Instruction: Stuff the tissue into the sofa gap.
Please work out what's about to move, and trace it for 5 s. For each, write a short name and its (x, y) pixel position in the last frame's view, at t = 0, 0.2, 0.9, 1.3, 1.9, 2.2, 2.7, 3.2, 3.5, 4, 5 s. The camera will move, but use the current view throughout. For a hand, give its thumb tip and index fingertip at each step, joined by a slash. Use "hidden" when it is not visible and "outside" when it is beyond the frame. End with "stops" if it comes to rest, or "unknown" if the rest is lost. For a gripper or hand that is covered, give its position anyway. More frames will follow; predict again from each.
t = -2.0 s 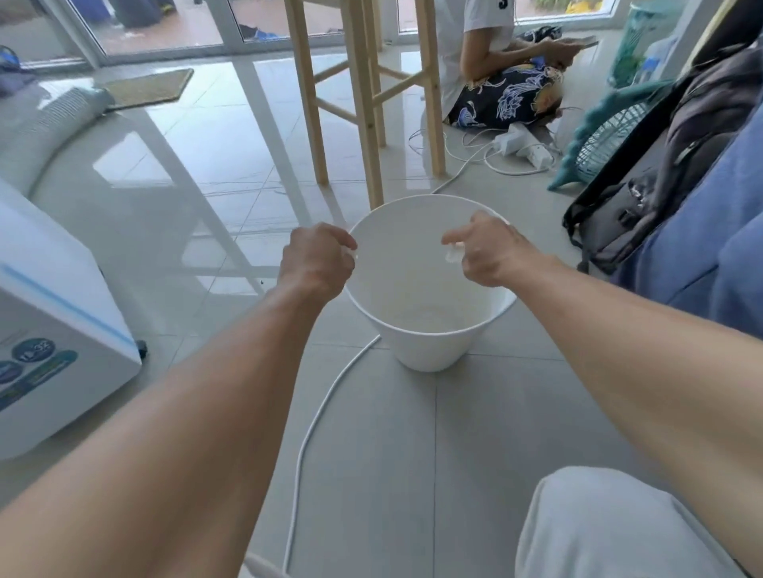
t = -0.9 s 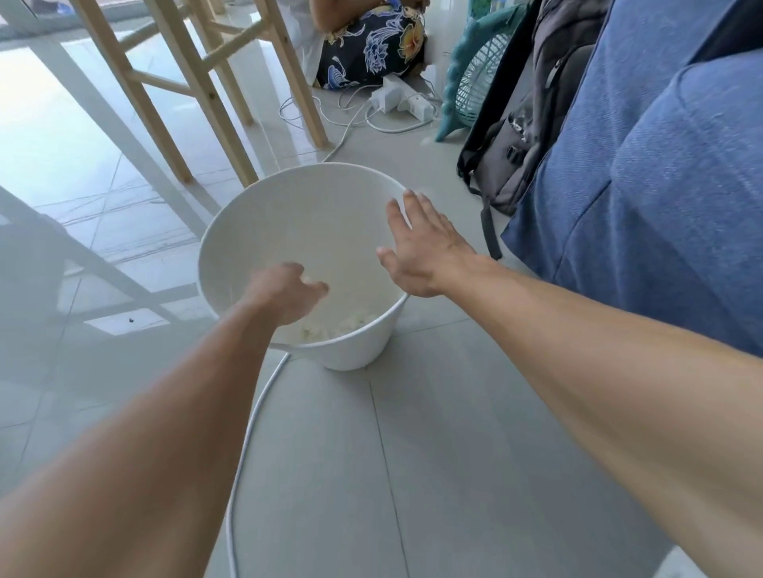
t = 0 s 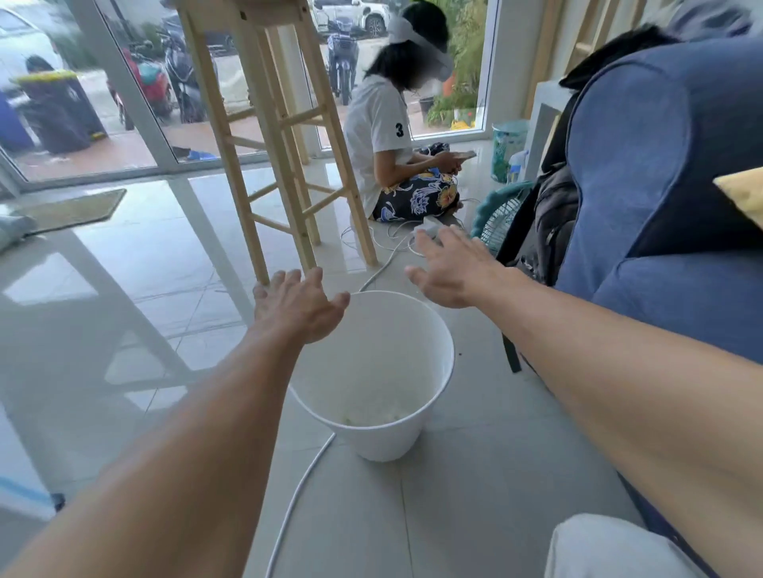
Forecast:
left hand: (344, 287)/(315, 267) (340, 253)/(307, 228) unknown
right hand: (407, 263)/(419, 225) (407, 233)/(419, 191) unknown

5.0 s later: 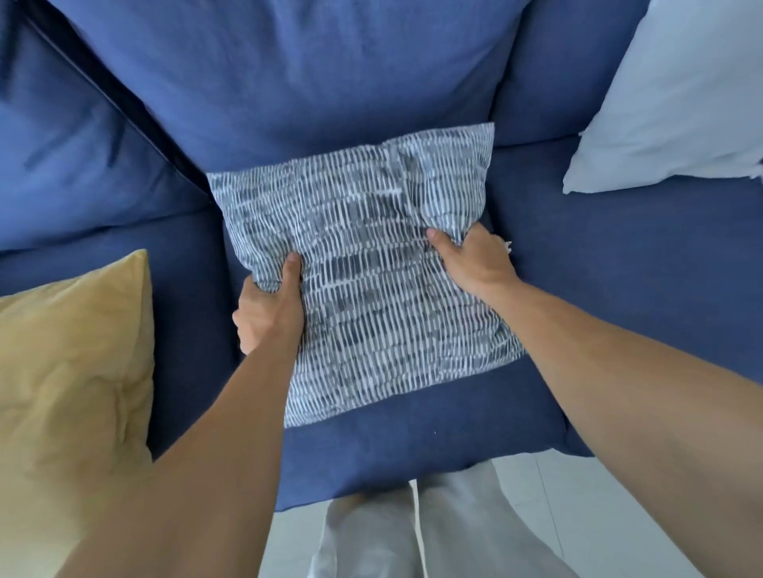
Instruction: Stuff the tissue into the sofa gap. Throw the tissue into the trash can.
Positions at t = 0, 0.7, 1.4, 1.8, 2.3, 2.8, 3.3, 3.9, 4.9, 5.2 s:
striped navy and white pillow: (370, 274) (380, 333) (380, 324) stops
crumpled white tissue: hidden (318, 191) (318, 191) (318, 192) (323, 193) (318, 193) (311, 127) (259, 140) (380, 473) (376, 473)
crumpled white tissue: hidden (391, 179) (391, 179) (382, 181) (376, 184) (397, 191) (428, 106) (477, 111) (451, 450) (439, 432)
left hand: (290, 248)/(248, 271) (302, 282)/(253, 284) (340, 199)/(322, 180) (340, 202)/(324, 186) (343, 206)/(324, 189) (318, 192)/(315, 191) (309, 116)/(300, 139) (240, 125)/(218, 228) (375, 481)/(376, 495) (372, 474)/(368, 494)
right hand: (432, 223)/(458, 240) (432, 272)/(470, 275) (375, 206)/(378, 170) (372, 212)/(376, 168) (367, 221)/(377, 183) (420, 184)/(409, 187) (464, 88)/(444, 88) (546, 98)/(528, 132) (461, 463)/(458, 460) (441, 442)/(447, 446)

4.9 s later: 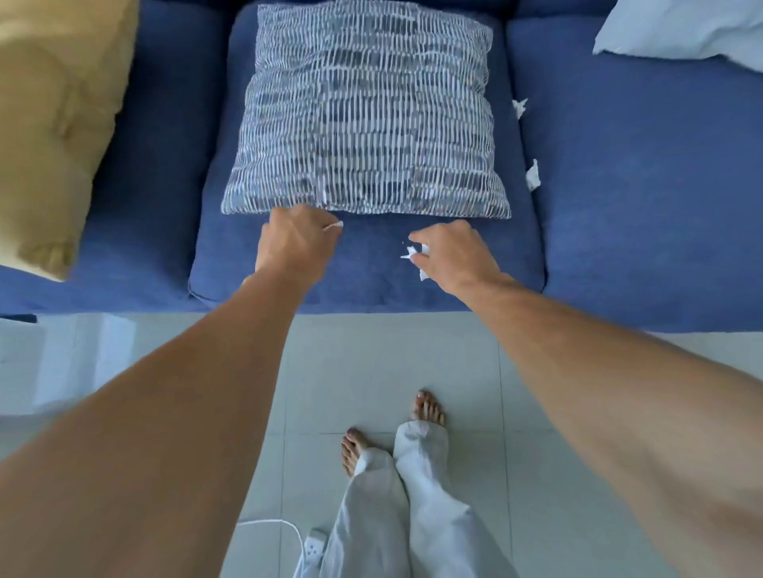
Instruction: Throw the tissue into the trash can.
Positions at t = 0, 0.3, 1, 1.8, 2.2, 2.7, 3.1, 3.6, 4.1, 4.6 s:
crumpled white tissue: (334, 225) (331, 263) (319, 259) outside hidden hidden hidden hidden outside outside
crumpled white tissue: (417, 259) (408, 262) (411, 265) outside hidden hidden hidden hidden hidden hidden
left hand: (327, 223)/(324, 247) (327, 258)/(317, 281) (318, 252)/(315, 266) outside unknown
right hand: (425, 251)/(422, 255) (408, 258)/(414, 263) (417, 237)/(414, 243) outside unknown

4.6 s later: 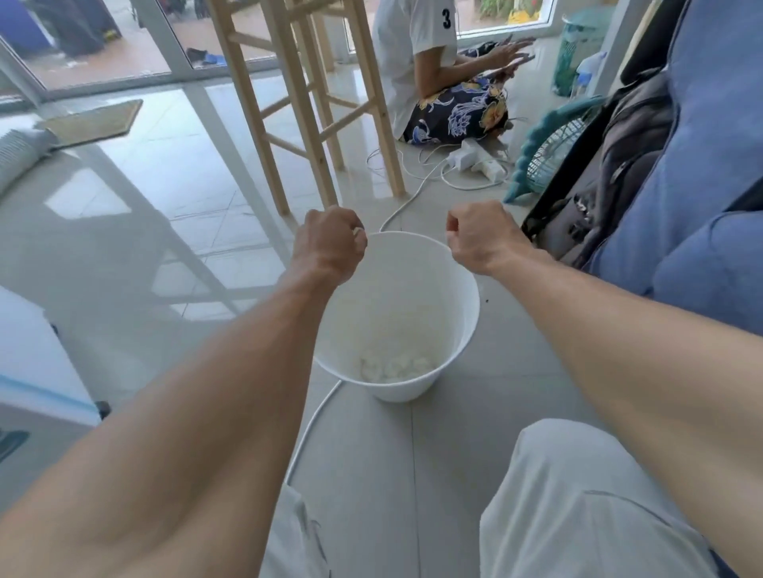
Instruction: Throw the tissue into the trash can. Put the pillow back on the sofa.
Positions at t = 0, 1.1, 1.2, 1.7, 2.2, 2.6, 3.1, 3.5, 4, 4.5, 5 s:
left hand: (351, 226)/(364, 232) (363, 283)/(373, 291) (371, 287)/(375, 299) (392, 310)/(383, 316) (367, 239)/(340, 219) (331, 139)/(297, 120) unknown
right hand: (457, 227)/(450, 229) (426, 295)/(439, 258) (427, 295)/(440, 257) (430, 296)/(441, 260) (421, 229)/(437, 196) (401, 118)/(426, 75) unknown

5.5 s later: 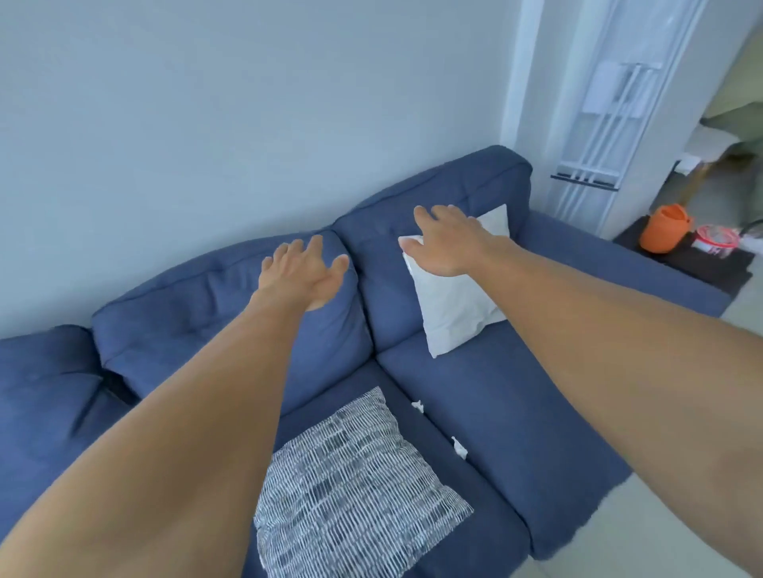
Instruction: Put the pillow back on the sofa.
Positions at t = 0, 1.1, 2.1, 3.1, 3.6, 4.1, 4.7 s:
crumpled white tissue: (418, 406) (418, 406) hidden (419, 418) (419, 352) (418, 248) (305, 166)
crumpled white tissue: (459, 448) hidden hidden (461, 456) (484, 392) (494, 245) (420, 117)
left hand: (342, 256)/(316, 241) (428, 425)/(424, 400) (428, 447)/(420, 423) (414, 411)/(422, 418) (417, 368)/(426, 374) (400, 247)/(404, 251) (292, 161)/(299, 172)
right hand: (403, 238)/(420, 207) (436, 456)/(450, 438) (430, 469)/(452, 464) (465, 461)/(459, 457) (491, 395)/(478, 391) (507, 248)/(496, 247) (445, 108)/(446, 123)

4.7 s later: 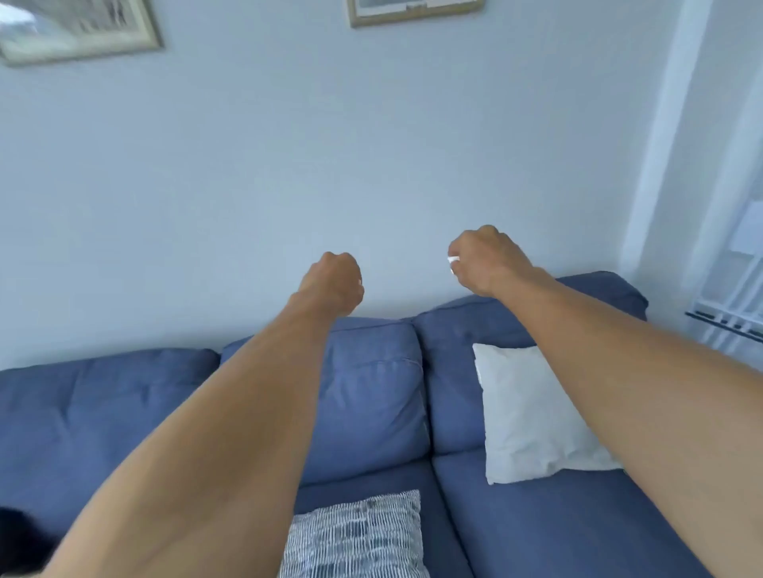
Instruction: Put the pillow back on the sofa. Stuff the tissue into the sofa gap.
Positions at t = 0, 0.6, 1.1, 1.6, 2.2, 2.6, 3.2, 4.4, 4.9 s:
crumpled white tissue: (453, 262) (148, 309) hidden hidden hidden hidden hidden hidden hidden
left hand: (346, 281)/(354, 287) outside unknown
right hand: (473, 259)/(471, 270) (161, 304)/(175, 305) outside unknown

